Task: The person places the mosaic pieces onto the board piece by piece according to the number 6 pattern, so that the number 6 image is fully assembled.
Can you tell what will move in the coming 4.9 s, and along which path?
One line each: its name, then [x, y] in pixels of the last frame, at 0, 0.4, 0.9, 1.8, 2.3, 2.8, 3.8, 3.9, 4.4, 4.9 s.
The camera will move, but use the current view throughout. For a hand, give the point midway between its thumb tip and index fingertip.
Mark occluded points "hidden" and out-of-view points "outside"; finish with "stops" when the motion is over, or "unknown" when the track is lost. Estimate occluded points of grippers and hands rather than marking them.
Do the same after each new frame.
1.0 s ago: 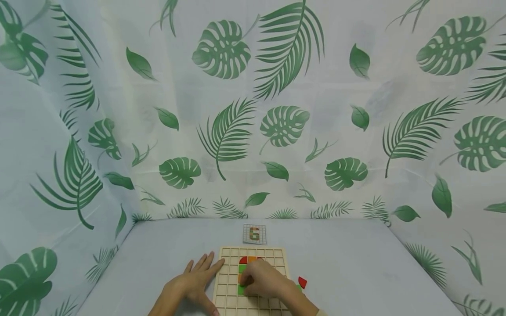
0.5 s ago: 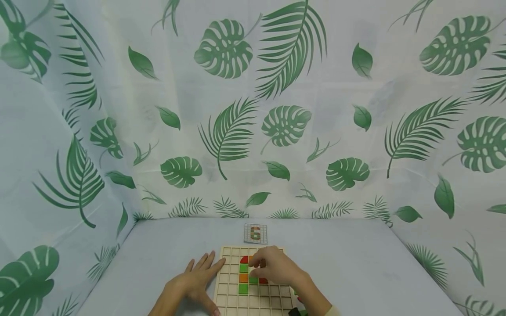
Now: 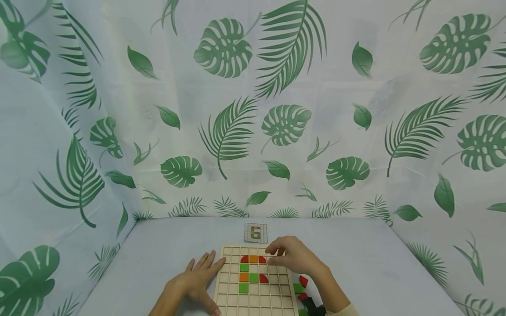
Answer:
green square mosaic tile: [298, 288] [298, 288] [298, 288] [298, 288] [297, 288] [296, 286] [289, 268] [286, 265] [276, 261] [270, 264]
right hand: [274, 257] [287, 262] [296, 265] [304, 280] [304, 284] [305, 285] [295, 267] [292, 264] [284, 257] [277, 262]

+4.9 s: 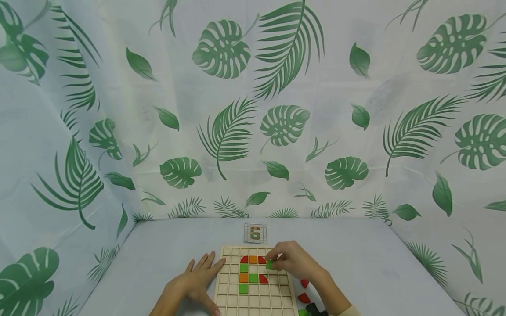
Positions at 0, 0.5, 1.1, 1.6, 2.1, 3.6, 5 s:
green square mosaic tile: [270, 264] [266, 273] [263, 285] [264, 289] stops
right hand: [276, 262] [272, 270] [269, 280] [271, 285] [271, 289] [292, 263] [310, 277]

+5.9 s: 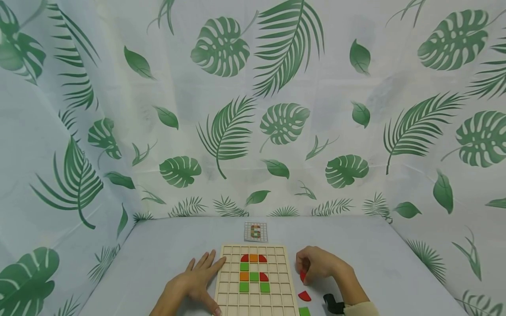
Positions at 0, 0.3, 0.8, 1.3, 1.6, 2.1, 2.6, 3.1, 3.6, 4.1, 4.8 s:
red quarter-circle mosaic tile: [303, 276] [300, 274] [289, 267] [279, 264] [272, 263] [260, 265] [252, 270] [247, 278] [245, 290] [245, 298] [246, 300]
right hand: [311, 277] [308, 274] [295, 264] [286, 260] [279, 260] [266, 261] [258, 268] [252, 276] [250, 286] [249, 292] [249, 293]

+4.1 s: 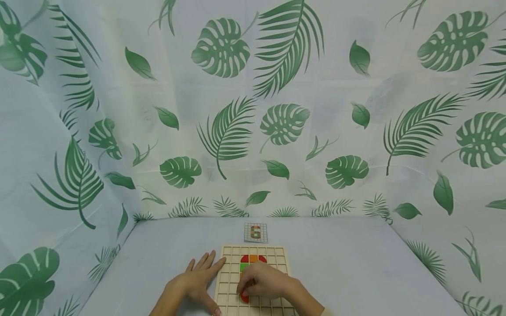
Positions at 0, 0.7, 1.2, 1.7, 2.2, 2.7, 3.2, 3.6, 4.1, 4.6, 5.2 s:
green square mosaic tile: [304, 312] [304, 312] [304, 312] [304, 312] [304, 312] [304, 312] [304, 312] [304, 312] [302, 312] [301, 310] [288, 289]
right hand: [248, 293] [249, 294] [250, 295] [251, 297] [254, 284] [266, 269] [281, 267] [302, 289] [312, 309] [312, 309] [295, 289]

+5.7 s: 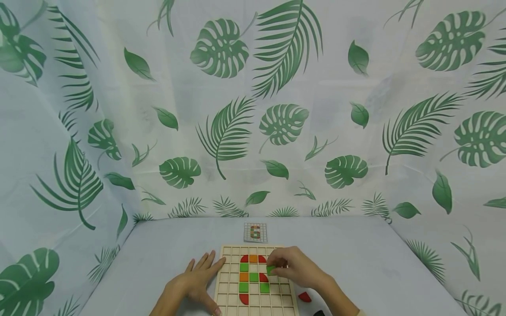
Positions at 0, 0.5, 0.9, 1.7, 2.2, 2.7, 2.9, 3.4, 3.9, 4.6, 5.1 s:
green square mosaic tile: [271, 270] [260, 272] [256, 285] [254, 298] stops
red quarter-circle mosaic tile: [304, 297] [304, 297] [304, 297] [304, 297] [304, 297] [304, 297] [304, 297] [304, 297] [302, 296] [297, 276] [275, 268]
right hand: [276, 270] [267, 272] [263, 282] [261, 297] [260, 299] [269, 277] [276, 269] [294, 271] [310, 295] [303, 279] [281, 269]

